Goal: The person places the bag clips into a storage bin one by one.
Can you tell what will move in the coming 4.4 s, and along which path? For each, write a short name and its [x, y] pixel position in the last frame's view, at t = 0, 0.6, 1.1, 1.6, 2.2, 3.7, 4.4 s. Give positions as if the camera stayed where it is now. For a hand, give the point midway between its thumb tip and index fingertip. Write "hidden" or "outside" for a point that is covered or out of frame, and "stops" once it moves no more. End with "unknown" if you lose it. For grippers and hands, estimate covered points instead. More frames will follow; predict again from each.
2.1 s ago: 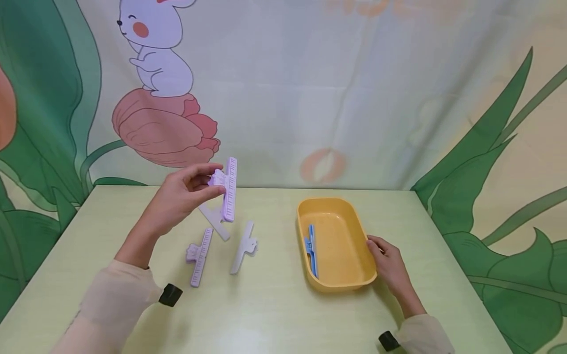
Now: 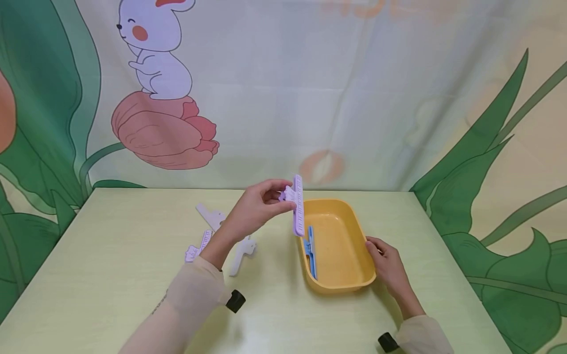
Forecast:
purple patterned bag clip: [298, 205] [315, 209] [327, 210] [331, 211] [334, 213] [324, 239] [321, 245]
left hand: [286, 193] [302, 198] [312, 200] [317, 200] [319, 201] [316, 225] [317, 231]

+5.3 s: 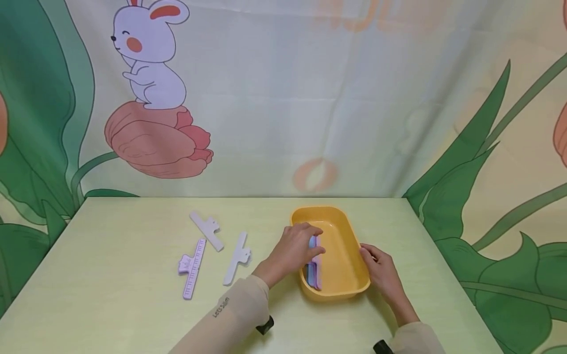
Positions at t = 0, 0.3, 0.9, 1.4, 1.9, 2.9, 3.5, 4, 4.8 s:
left hand: [313, 234] [315, 226] [315, 205] [317, 193] [314, 190] [281, 183] [255, 183] [234, 184] [195, 187]

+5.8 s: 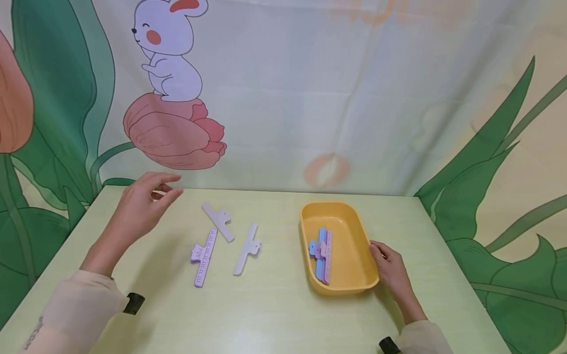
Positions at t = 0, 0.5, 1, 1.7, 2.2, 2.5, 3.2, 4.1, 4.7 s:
left hand: [187, 184] [191, 196] [193, 208] [191, 220] [192, 226] [194, 230] [202, 242] [204, 243] [203, 238]

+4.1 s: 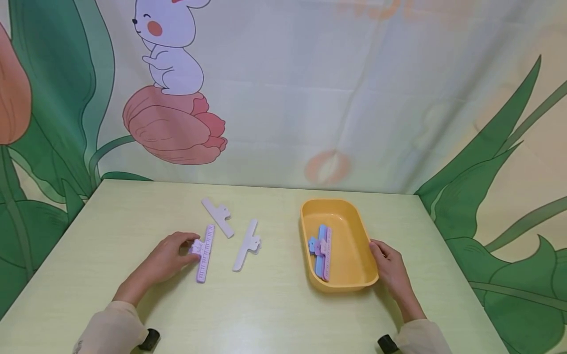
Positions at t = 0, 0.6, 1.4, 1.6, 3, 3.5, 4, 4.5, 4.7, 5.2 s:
purple patterned bag clip: [204, 253] [199, 249] [196, 239] [194, 234] [183, 210] [188, 208] [200, 209] [218, 204] [227, 204] [248, 207]
left hand: [203, 239] [202, 234] [200, 225] [199, 222] [186, 202] [191, 200] [201, 200] [217, 197] [225, 197] [245, 198]

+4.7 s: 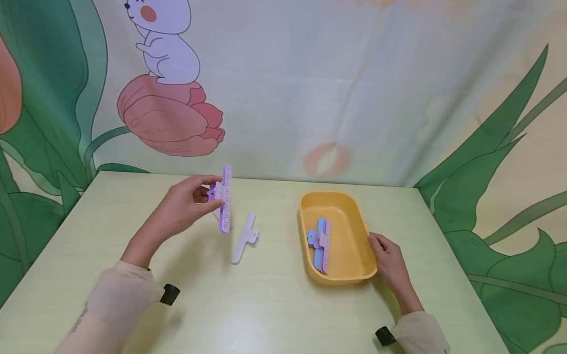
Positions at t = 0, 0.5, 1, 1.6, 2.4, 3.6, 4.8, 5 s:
purple patterned bag clip: [225, 198] [246, 200] [257, 201] [271, 204] [299, 214] [332, 233] [334, 250] [346, 248]
left hand: [223, 190] [243, 192] [253, 193] [266, 196] [292, 205] [323, 219] [326, 230] [326, 228]

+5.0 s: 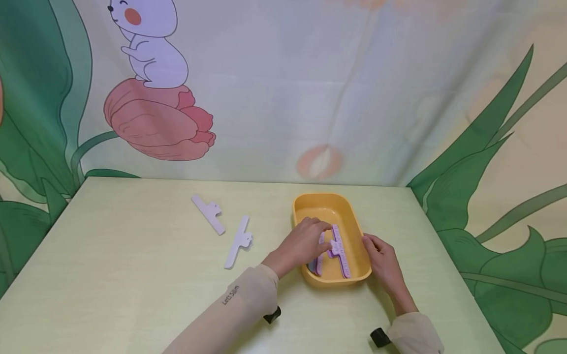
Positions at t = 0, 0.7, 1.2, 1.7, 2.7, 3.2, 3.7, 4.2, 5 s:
left hand: [320, 230] [321, 217] [320, 205] [311, 193] [278, 188] [258, 187] [237, 191] [237, 197] [240, 211]

